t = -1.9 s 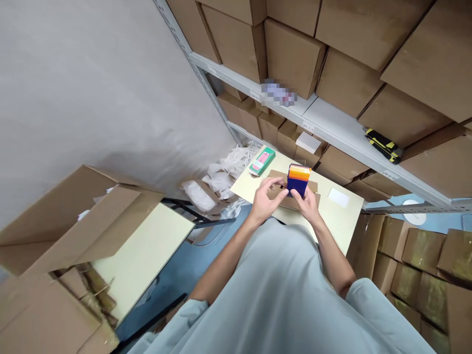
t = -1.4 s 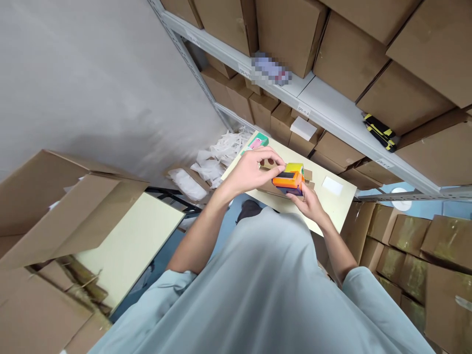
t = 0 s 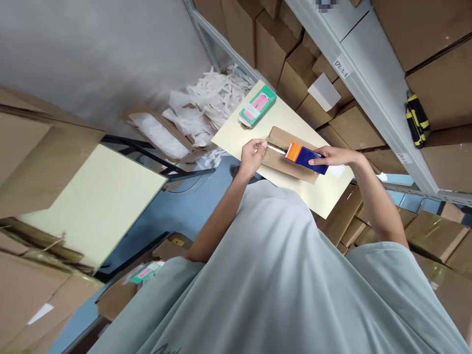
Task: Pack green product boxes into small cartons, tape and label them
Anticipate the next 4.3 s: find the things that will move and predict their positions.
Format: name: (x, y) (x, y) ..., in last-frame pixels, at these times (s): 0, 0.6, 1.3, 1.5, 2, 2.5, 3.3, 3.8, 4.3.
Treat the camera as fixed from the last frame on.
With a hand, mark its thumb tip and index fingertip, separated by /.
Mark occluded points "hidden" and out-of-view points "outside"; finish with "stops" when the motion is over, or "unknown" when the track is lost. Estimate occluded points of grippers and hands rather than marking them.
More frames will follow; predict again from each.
blue and orange tape dispenser: (308, 157) (294, 152) (292, 154) (294, 155) (317, 163) (341, 184) (343, 155) (388, 77) (395, 81)
small brown carton: (291, 157) (291, 157) (288, 157) (289, 156) (290, 160) (288, 160) (302, 166) stops
left hand: (268, 141)/(266, 144) (261, 140)/(258, 143) (265, 143)/(260, 141) (271, 143)/(266, 132) (268, 143)/(266, 139) (268, 143)/(266, 138) (289, 136)/(286, 119) (371, 116)/(391, 91) (312, 132)/(315, 113)
right hand: (307, 167)/(312, 168) (292, 158)/(299, 163) (289, 161)/(298, 164) (288, 162)/(301, 164) (308, 169)/(317, 175) (332, 187)/(339, 192) (341, 160)/(342, 159) (382, 95)/(386, 90) (378, 117)/(392, 101)

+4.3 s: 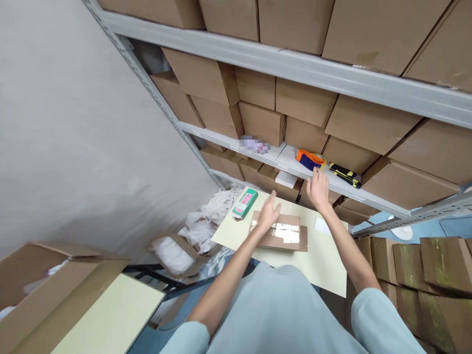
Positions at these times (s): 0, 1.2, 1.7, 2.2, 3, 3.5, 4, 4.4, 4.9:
small brown carton: (281, 232) (276, 227) (278, 228) (277, 227) (275, 217) (274, 222) (276, 218) (277, 225) (275, 225)
left hand: (278, 203)/(277, 191) (257, 229)/(252, 222) (272, 227)/(255, 226) (256, 226)/(255, 225) (253, 238)/(253, 236) (249, 227)/(251, 222) (250, 234)/(250, 230) (241, 239)/(239, 231) (263, 227)/(267, 223)
right hand: (310, 179)/(314, 168) (294, 230)/(300, 224) (288, 225)/(303, 221) (300, 226)/(301, 222) (298, 238)/(300, 239) (300, 228)/(298, 229) (299, 235)/(299, 233) (313, 236)/(312, 235) (291, 228)/(286, 224)

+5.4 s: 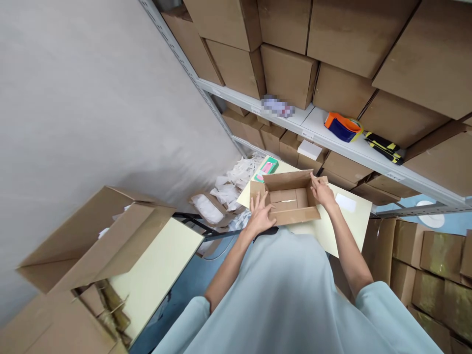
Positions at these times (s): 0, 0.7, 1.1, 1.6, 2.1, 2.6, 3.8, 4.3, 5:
small brown carton: (288, 198) (266, 202) (152, 254) (84, 284) (90, 283) (89, 280) (90, 283) (92, 282) (89, 280)
clear bubble wrap piece: hidden hidden hidden hidden hidden hidden (122, 264) (142, 263) (142, 263)
left hand: (273, 218)/(274, 211) (242, 221)/(234, 210) (139, 292)/(120, 290) (62, 329)/(42, 329) (54, 301)/(68, 281) stops
right hand: (310, 187)/(311, 174) (295, 196)/(294, 186) (189, 220)/(185, 212) (111, 247)/(119, 239) (103, 248)/(108, 245) (116, 239)/(124, 225) (92, 266)/(106, 265) (64, 252)/(72, 248) (106, 264)/(110, 259)

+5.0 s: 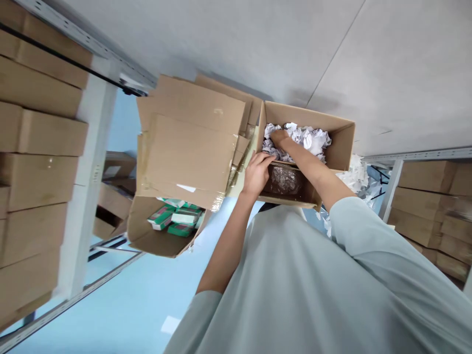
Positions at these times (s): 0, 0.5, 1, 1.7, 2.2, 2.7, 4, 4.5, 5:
small brown carton: (289, 183) (290, 184) (290, 186) (291, 195) (291, 195) (287, 186) (375, 291) (378, 287) (379, 290)
green and pink product box: (380, 240) (380, 240) (380, 240) (380, 240) (380, 240) (380, 240) (380, 240) (378, 238) (367, 225)
clear bubble wrap piece: hidden (291, 140) (316, 151) (333, 169) (297, 191) (364, 273) stops
left hand: (266, 162)/(278, 158) (266, 163)/(279, 158) (268, 164)/(280, 156) (285, 169)/(276, 141) (269, 188)/(273, 185) (254, 187)/(251, 174) (382, 272)/(390, 271) (395, 263)/(395, 255) (378, 246)/(377, 236)
right hand: (274, 144)/(273, 138) (290, 146)/(288, 145) (326, 145)/(321, 148) (352, 176)/(336, 168) (328, 198)/(327, 206) (320, 197)/(322, 197) (391, 329)/(377, 323) (397, 331)/(383, 326) (401, 341)/(389, 332)

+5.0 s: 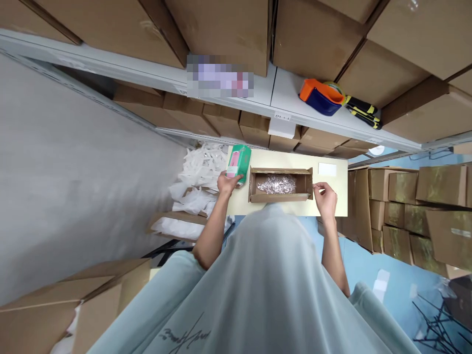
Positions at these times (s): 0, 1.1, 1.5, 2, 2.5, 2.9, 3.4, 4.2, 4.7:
small brown carton: (281, 185) (279, 185) (279, 185) (279, 185) (281, 185) (273, 197) (166, 317) outside outside
green and pink product box: (238, 163) (282, 188) (287, 185) (280, 182) (209, 242) stops
left hand: (241, 176)/(232, 172) (265, 198)/(276, 183) (269, 196)/(278, 183) (263, 195)/(268, 177) (254, 195)/(253, 187) (240, 223)/(239, 207) outside outside outside
right hand: (314, 184)/(313, 187) (297, 196)/(296, 187) (290, 195)/(295, 186) (292, 192)/(296, 183) (313, 191)/(313, 188) (303, 204)/(302, 202) (193, 296)/(202, 286) outside unknown

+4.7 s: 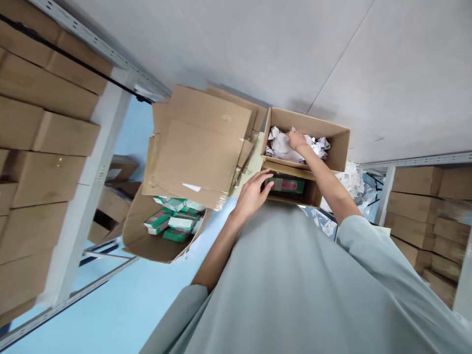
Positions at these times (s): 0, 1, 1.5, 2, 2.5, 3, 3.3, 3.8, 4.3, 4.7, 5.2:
small brown carton: (289, 184) (292, 184) (292, 183) (291, 184) (291, 184) (289, 185) (293, 203) (331, 261) (375, 299) (384, 298) (383, 295)
white padding sheet: (289, 152) (298, 189) (298, 186) (298, 186) hidden hidden hidden hidden hidden hidden hidden
white padding sheet: (301, 146) (301, 146) (297, 149) (313, 170) (284, 186) (357, 269) stops
left hand: (271, 182)/(275, 175) (291, 187)/(294, 179) (286, 190)/(288, 181) (292, 194)/(287, 171) (279, 190)/(281, 182) (260, 191)/(256, 190) (263, 201)/(262, 201) (318, 239)/(316, 240) (376, 276)/(373, 273) (384, 276)/(386, 274) (375, 291)/(379, 281)

